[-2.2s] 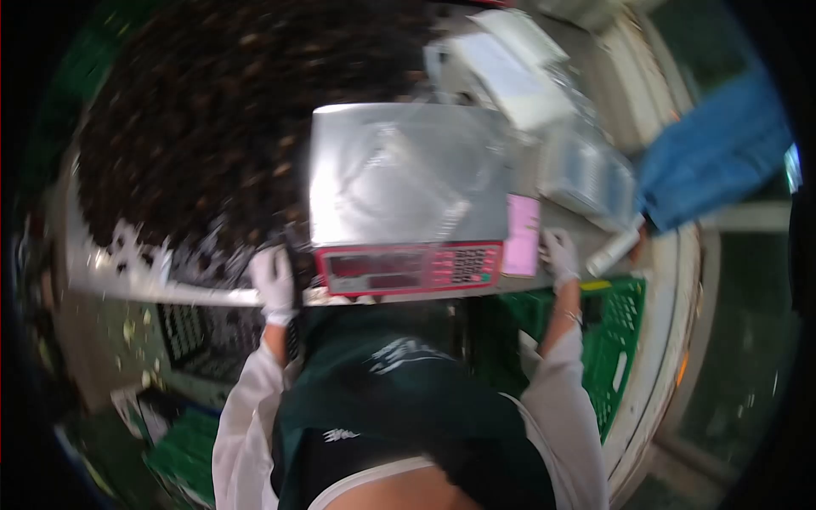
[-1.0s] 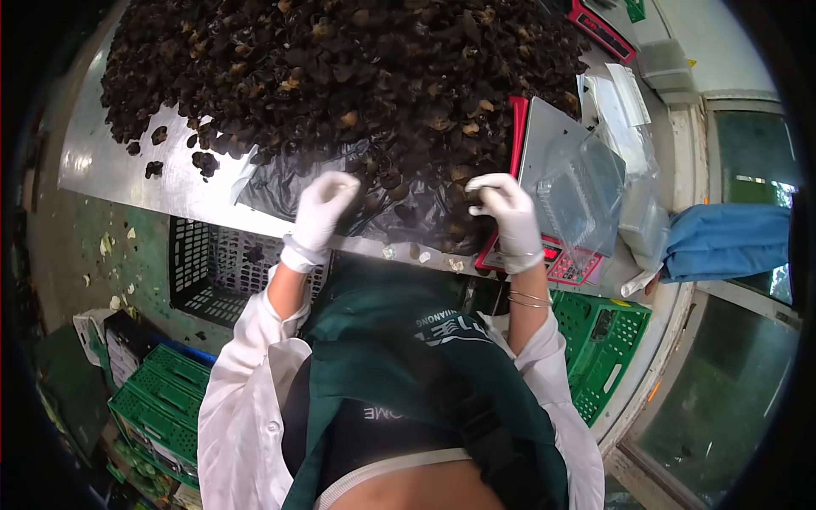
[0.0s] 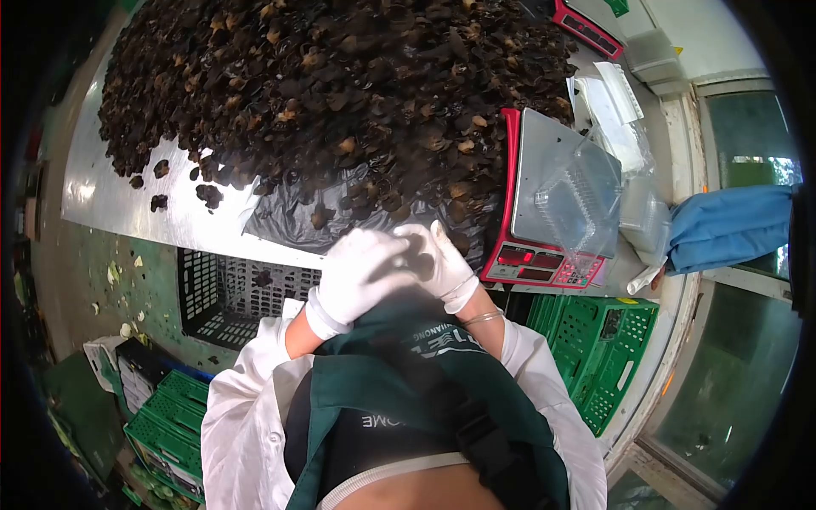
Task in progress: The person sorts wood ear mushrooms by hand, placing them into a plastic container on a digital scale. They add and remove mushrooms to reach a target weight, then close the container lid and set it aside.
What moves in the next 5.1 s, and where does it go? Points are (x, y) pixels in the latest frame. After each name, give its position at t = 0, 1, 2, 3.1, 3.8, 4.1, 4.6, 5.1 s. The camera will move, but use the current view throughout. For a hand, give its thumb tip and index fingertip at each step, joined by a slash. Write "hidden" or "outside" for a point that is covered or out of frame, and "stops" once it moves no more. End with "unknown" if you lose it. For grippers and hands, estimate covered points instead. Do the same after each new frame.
small handful of wood ear mushrooms: (418, 260) (570, 221) stops
handful of wood ear mushrooms: hidden hidden hidden (403, 222) (409, 211) (414, 207) (423, 202) (451, 219)
left hand: (405, 273)/(402, 247) (385, 226)/(393, 208) (405, 216)/(409, 196) (253, 288)/(252, 278) (357, 232)/(352, 216) (317, 226)/(315, 202) (357, 210)/(356, 197) (300, 217)/(303, 203)
right hand: (436, 221)/(398, 230) (467, 197)/(470, 177) (450, 186)/(445, 180) (398, 228)/(400, 214) (396, 215)/(397, 197) (383, 219)/(372, 206) (407, 201)/(405, 189) (465, 207)/(441, 183)

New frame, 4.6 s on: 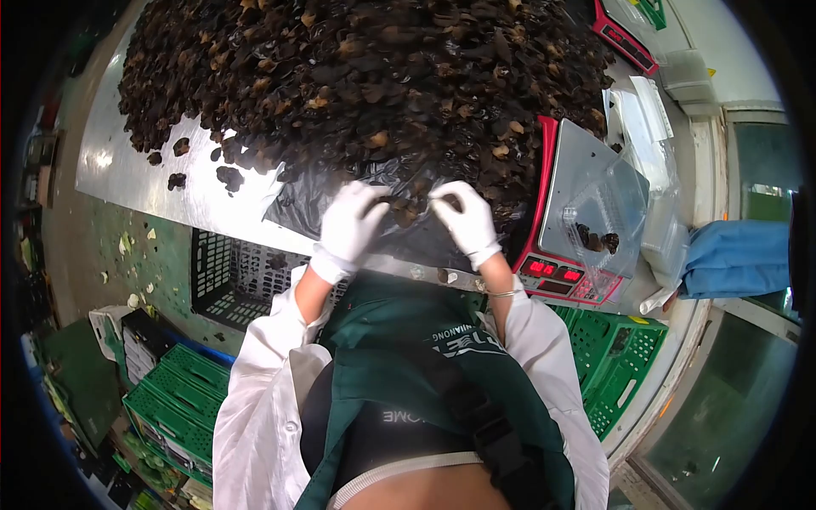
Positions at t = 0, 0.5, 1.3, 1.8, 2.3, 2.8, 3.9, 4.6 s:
handful of wood ear mushrooms: (451, 204) (479, 225) (607, 242) (613, 217) (599, 225) stops
left hand: (385, 207)/(385, 194) (326, 210)/(330, 195) (555, 188)/(557, 172) (623, 242)/(640, 231) (498, 285)/(511, 262) (330, 201)/(305, 167) (332, 175)/(326, 157) (346, 179)/(355, 168)
right hand: (436, 202)/(436, 190) (497, 217)/(473, 188) (644, 236)/(630, 215) (635, 258)/(644, 240) (613, 259)/(628, 234) (460, 219)/(465, 191) (396, 162)/(378, 141) (435, 181)/(435, 150)

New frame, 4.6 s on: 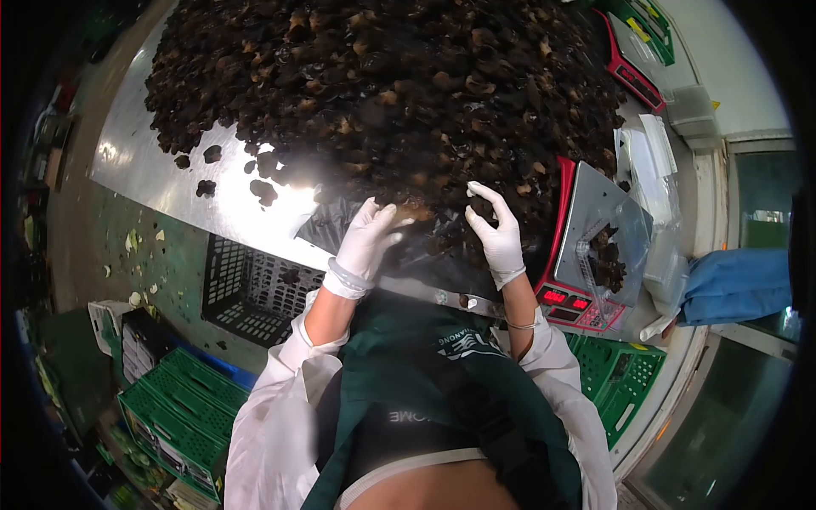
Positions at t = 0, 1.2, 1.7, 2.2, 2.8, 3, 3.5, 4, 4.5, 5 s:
handful of wood ear mushrooms: (482, 207) (514, 219) (522, 235) (524, 252) (527, 274) (609, 265) (603, 261) stops
handful of wood ear mushrooms: hidden hidden hidden hidden hidden hidden hidden hidden (511, 231) (525, 245)
single wood ear mushroom piece: hidden hidden hidden (437, 219) (274, 222) (230, 234) stops
left hand: (388, 207)/(396, 198) (436, 231)/(443, 219) (460, 215)/(462, 197) (443, 217)/(448, 223) (268, 238)/(290, 221) (293, 237)/(305, 225) (435, 253)/(443, 231) (433, 251)/(439, 236) (459, 257)/(460, 233) (479, 256)/(490, 240)
right hand: (467, 215)/(469, 186) (545, 212)/(518, 194) (539, 231)/(528, 224) (471, 285)/(466, 266) (544, 273)/(541, 259) (626, 272)/(627, 262) (462, 236)/(464, 218) (450, 243)/(447, 235) (536, 239)/(525, 226) (546, 246)/(526, 225)

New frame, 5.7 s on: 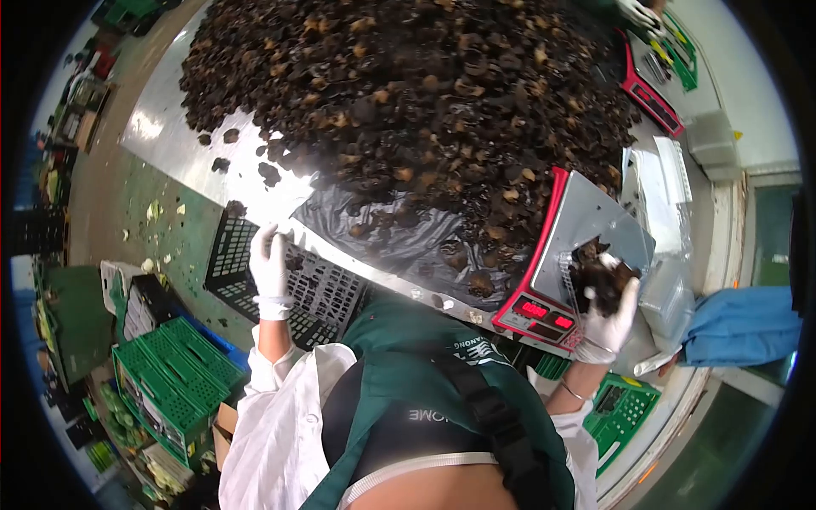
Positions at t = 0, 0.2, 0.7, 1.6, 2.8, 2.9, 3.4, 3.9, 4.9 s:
handful of wood ear mushrooms: hidden hidden hidden hidden hidden hidden hidden (456, 224) (416, 206)
left hand: (277, 238)/(275, 227) (312, 218)/(307, 203) (358, 230)/(361, 217) (345, 188)/(343, 179) (352, 194)/(352, 169) (347, 214)/(345, 191) (309, 216)/(316, 196) (355, 182)/(358, 157) (366, 211)/(358, 202)
right hand: (638, 280)/(616, 261) (626, 290)/(630, 282) (402, 167)/(400, 127) (435, 184)/(437, 164) (390, 194)/(376, 171) (398, 218)/(384, 203) (388, 213)/(387, 170) (461, 219)/(456, 201) (409, 208)/(409, 197)

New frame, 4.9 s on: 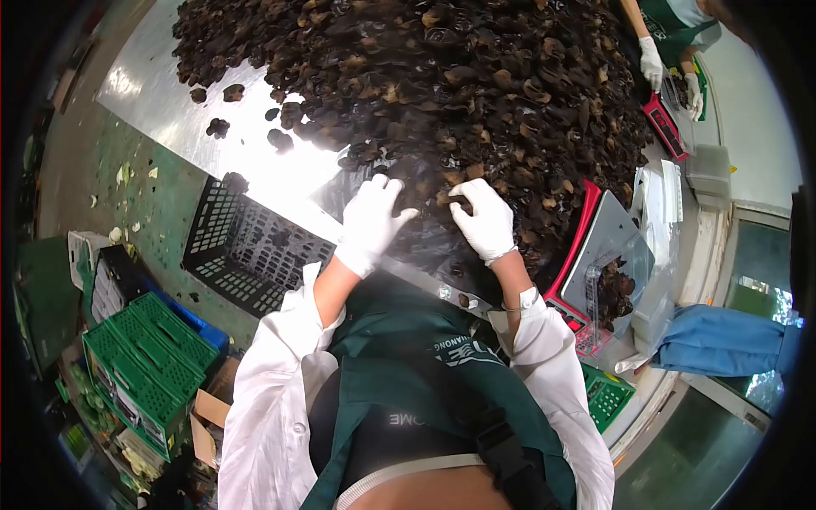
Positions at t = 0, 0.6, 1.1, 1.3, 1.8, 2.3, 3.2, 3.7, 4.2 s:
handful of wood ear mushrooms: (462, 204) (517, 236) (622, 291) (619, 299) stops
left hand: (406, 203)/(399, 191) (459, 195)/(475, 178) (627, 301)/(646, 279) (615, 304)/(640, 279) (600, 268)/(600, 253) (577, 296)/(576, 276) (505, 201)/(505, 184) (451, 179)/(448, 174) (471, 186)/(473, 179)
right hand: (457, 206)/(457, 194) (527, 231)/(518, 211) (611, 308)/(635, 291) (624, 333)/(658, 317) (634, 313)/(643, 302) (603, 309)/(631, 286) (568, 279)/(569, 269) (575, 128)/(598, 103) (596, 165)/(575, 146)

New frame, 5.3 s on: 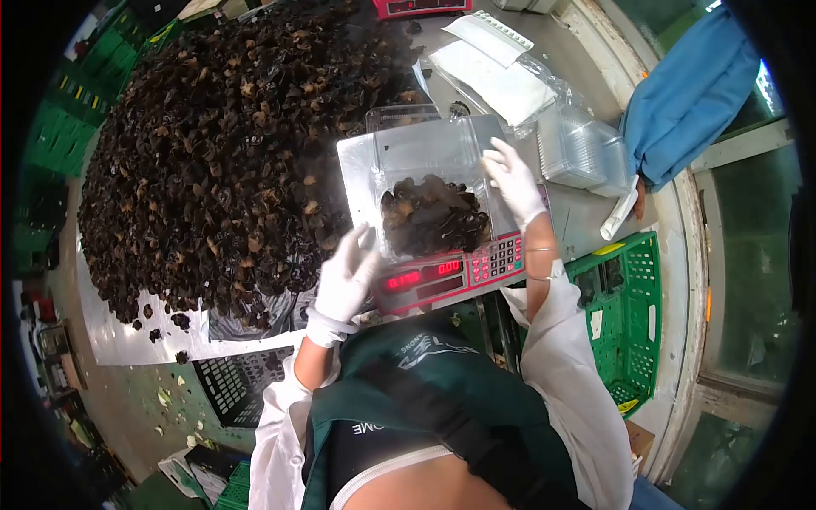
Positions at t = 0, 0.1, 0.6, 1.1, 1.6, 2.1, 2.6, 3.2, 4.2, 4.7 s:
clear plastic clamshell container: (430, 191) (430, 183) (433, 219) (431, 259) (465, 244) (455, 193) (462, 192) (468, 189) (457, 195) (461, 189)
left hand: (372, 252)/(365, 224) (383, 260)/(375, 231) (385, 267)/(384, 258) (366, 257)/(370, 251) (403, 268)/(411, 250) (473, 236)/(476, 201) (473, 249)/(488, 201) (478, 237)/(485, 187) (465, 215)/(470, 197) (470, 214)/(472, 197)
right hand: (484, 163)/(492, 141) (497, 145)/(491, 129) (489, 245)/(483, 253) (481, 265)/(479, 237) (517, 264)/(536, 224) (489, 239)/(500, 206) (482, 243)/(498, 202) (522, 226)/(553, 197) (530, 232)/(552, 216) (526, 231)/(552, 215)

